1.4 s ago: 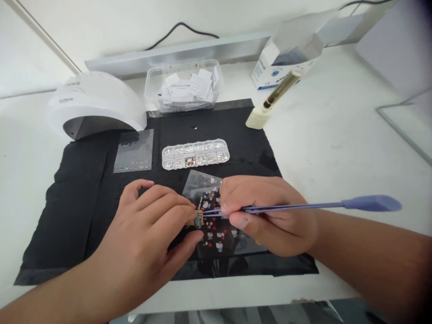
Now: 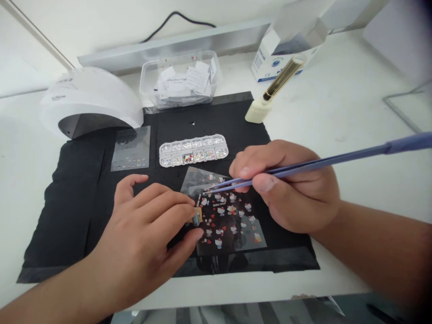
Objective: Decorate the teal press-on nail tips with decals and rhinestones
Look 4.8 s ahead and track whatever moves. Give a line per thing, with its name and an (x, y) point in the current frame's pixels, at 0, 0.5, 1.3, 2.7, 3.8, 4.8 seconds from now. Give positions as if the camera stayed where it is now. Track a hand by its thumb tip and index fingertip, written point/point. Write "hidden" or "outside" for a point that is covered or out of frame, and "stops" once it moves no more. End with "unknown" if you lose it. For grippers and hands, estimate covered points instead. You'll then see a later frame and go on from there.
purple tweezers: (324, 162) (321, 162) (328, 165) (253, 262) (252, 260) (317, 271)
right hand: (252, 179)/(246, 184) (249, 181)/(246, 185) (251, 180)/(246, 185) (231, 246)/(226, 255) (229, 251)/(223, 254) (276, 283)/(227, 239)

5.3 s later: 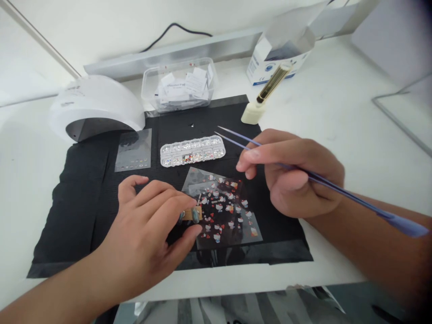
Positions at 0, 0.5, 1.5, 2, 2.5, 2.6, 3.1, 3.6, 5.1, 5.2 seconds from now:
purple tweezers: hidden hidden (261, 99) (242, 99) (246, 104) (253, 110) (236, 138) (237, 141) (240, 135) (238, 128)
clear rhinestone compartment case: (193, 151) (193, 151) (190, 147) (193, 139) (190, 138) (190, 139) (189, 144) (190, 143) (190, 141) (189, 140)
left hand: (195, 219)/(196, 210) (175, 212)/(175, 191) (185, 161)/(186, 165) (198, 157)/(194, 158) (196, 143)/(194, 153) (195, 143)/(194, 152) (195, 144)/(194, 153) (195, 144)/(193, 155) (195, 147)/(196, 154) (196, 149)/(198, 153)

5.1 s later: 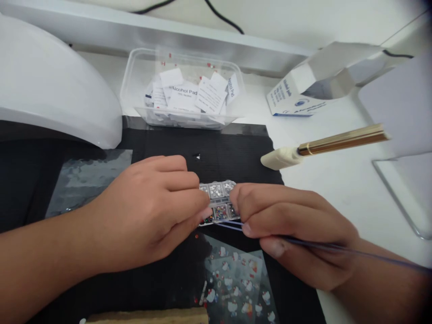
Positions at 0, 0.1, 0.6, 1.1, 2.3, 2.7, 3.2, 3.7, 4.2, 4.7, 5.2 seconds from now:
purple tweezers: (321, 247) (326, 240) hidden hidden hidden hidden hidden hidden hidden hidden hidden
clear rhinestone compartment case: (203, 204) (204, 204) (211, 206) (212, 206) (206, 225) stops
left hand: (207, 207)/(202, 208) (207, 211)/(206, 209) (208, 222)/(207, 225) (209, 228)/(204, 226) outside outside outside outside outside outside outside
right hand: (259, 238)/(249, 249) (277, 244)/(261, 251) (325, 271)/(296, 279) unknown

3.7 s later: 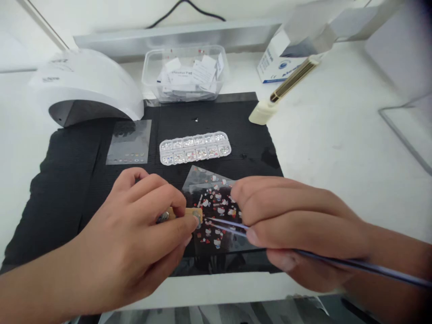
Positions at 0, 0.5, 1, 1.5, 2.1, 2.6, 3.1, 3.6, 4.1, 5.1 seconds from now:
purple tweezers: (324, 259) (324, 240) (335, 241) (342, 235) (325, 153) (342, 128) hidden (300, 109) (299, 132) (276, 138)
clear rhinestone compartment case: (195, 148) (195, 148) (195, 148) (195, 148) (195, 148) (203, 141) (214, 136) (217, 131) (211, 137) (210, 143)
left hand: (183, 229)/(198, 223) (188, 227)/(200, 224) (187, 225)/(198, 224) (181, 225)/(195, 221) (154, 171)/(164, 161) (209, 158)/(205, 148) (214, 154)/(201, 152) (216, 145)/(206, 152) (214, 137)/(212, 146) (216, 139)/(212, 148)
right hand: (271, 250)/(254, 250) (261, 226)/(256, 237) (263, 223)/(252, 237) (267, 216)/(258, 230) (263, 153)/(253, 156) (285, 133)/(276, 130) (315, 121)/(297, 110) (262, 132)/(254, 134) (245, 150)/(238, 150) (239, 151)/(232, 151)

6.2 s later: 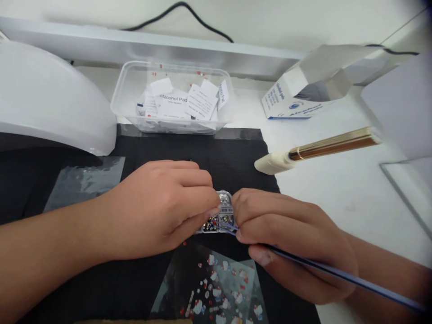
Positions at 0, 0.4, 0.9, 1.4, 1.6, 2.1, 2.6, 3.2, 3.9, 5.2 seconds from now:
purple tweezers: (327, 269) (327, 271) (325, 268) (322, 266) (325, 253) (325, 257) (326, 267) (327, 273) stops

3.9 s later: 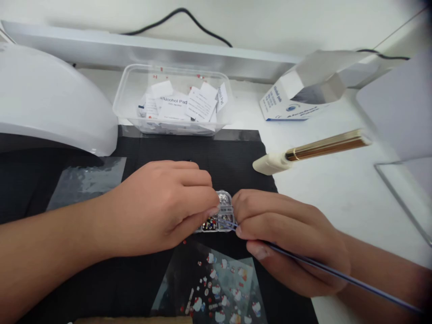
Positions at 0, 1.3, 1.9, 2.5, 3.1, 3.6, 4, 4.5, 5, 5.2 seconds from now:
purple tweezers: (323, 268) (322, 268) (323, 268) (326, 270) (323, 270) (339, 278) (353, 264) hidden hidden hidden
clear rhinestone compartment case: (211, 216) (211, 216) (210, 216) (210, 216) (210, 216) (216, 214) (218, 211) (218, 209) (182, 221) (182, 221)
left hand: (216, 207)/(209, 211) (217, 207)/(211, 212) (217, 207)/(209, 211) (217, 208)/(210, 212) (217, 206)/(211, 211) (216, 213)/(207, 218) (211, 229)/(205, 237) (212, 228)/(206, 236) (175, 233)/(180, 225) unknown
right hand: (248, 241)/(243, 251) (248, 239)/(243, 249) (246, 241)/(240, 250) (248, 244)/(244, 253) (247, 243)/(241, 252) (298, 277)/(289, 277) (315, 267)/(292, 262) (338, 274)/(312, 278) unknown

